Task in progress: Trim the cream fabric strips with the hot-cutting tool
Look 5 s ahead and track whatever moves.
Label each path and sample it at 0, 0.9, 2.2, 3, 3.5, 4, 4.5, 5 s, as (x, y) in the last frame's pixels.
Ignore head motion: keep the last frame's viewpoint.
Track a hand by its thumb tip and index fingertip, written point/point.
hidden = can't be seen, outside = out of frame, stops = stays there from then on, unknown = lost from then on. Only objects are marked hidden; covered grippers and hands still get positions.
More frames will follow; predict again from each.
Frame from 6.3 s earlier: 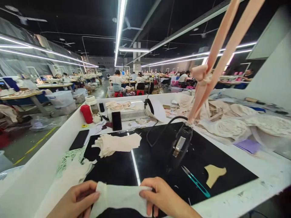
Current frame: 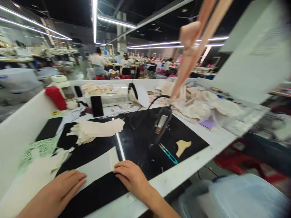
black hot-cutting tool: (161, 123) (161, 123) (129, 130) stops
cream fabric strip: (95, 169) (91, 185) stops
left hand: (85, 183)/(86, 179) (120, 174)/(124, 175) (118, 172)/(126, 169) (118, 175)/(126, 168) (118, 175)/(126, 169) (117, 175)/(125, 168) stops
right hand: (115, 175)/(110, 173) (162, 140)/(169, 123) (128, 135)/(132, 125) (127, 136)/(132, 127) (127, 135)/(131, 127) (127, 135)/(131, 127) stops

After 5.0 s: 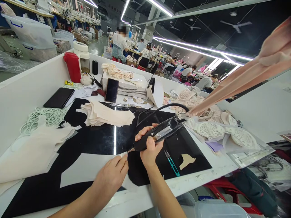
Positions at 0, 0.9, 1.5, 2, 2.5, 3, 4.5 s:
black hot-cutting tool: (159, 133) (159, 133) (156, 131) (156, 131) (157, 132) (155, 132) (174, 150)
cream fabric strip: (92, 168) (93, 169) (93, 169) (92, 167) (91, 167) (91, 167) (92, 159)
left hand: (117, 165)/(126, 161) (118, 165)/(127, 161) (118, 165)/(127, 161) (117, 165)/(126, 161) (120, 166)/(129, 161) (118, 164)/(126, 160) (127, 177)/(131, 168)
right hand: (147, 135)/(153, 127) (148, 135)/(153, 127) (146, 133)/(151, 127) (143, 135)/(149, 127) (144, 135)/(150, 127) (142, 134)/(149, 127) (160, 152)/(167, 142)

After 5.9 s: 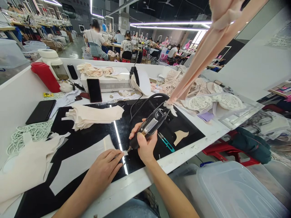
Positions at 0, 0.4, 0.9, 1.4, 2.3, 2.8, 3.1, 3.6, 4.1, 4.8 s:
black hot-cutting tool: (149, 127) (150, 126) (148, 125) (149, 128) (150, 131) (140, 126) (139, 126) (146, 127) (142, 131) (147, 131)
left hand: (122, 164)/(125, 155) (121, 164)/(125, 155) (121, 163)/(126, 154) (120, 162)/(125, 154) (115, 157)/(120, 156) stops
right hand: (136, 132)/(144, 122) (138, 130)/(144, 122) (136, 129)/(142, 123) (136, 134)/(144, 125) (138, 136)/(145, 126) (128, 131)/(136, 121) (128, 131)/(135, 122) (133, 131)/(139, 125) (128, 137)/(136, 126) (135, 136)/(142, 126)

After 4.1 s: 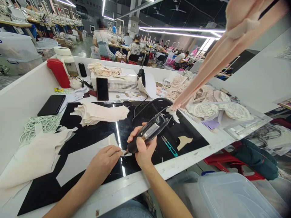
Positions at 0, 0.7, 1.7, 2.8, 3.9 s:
black hot-cutting tool: (149, 132) (154, 132) (154, 120) (145, 120) hidden
cream fabric strip: (87, 157) (87, 157) (109, 166) (104, 167) (102, 168)
left hand: (120, 156)/(124, 155) (119, 155)/(123, 155) (115, 153)/(117, 154) (118, 153)/(124, 145) (115, 153)/(124, 143)
right hand: (136, 136)/(143, 126) (143, 136)/(149, 127) (141, 125)/(148, 120) (132, 127)/(139, 123) unknown

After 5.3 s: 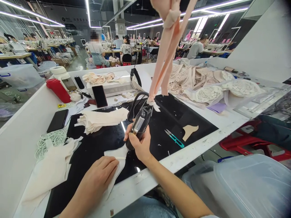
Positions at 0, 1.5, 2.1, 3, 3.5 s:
black hot-cutting tool: (140, 124) (152, 134) (137, 121) (130, 121) (133, 123)
left hand: (115, 167)/(120, 164) (112, 156)/(121, 152) (113, 157)/(122, 152) (112, 156)/(121, 152) (113, 157)/(122, 155)
right hand: (126, 133)/(133, 128) (139, 140)/(144, 129) (126, 125)/(133, 117) (119, 124)/(127, 117) (122, 127)/(129, 119)

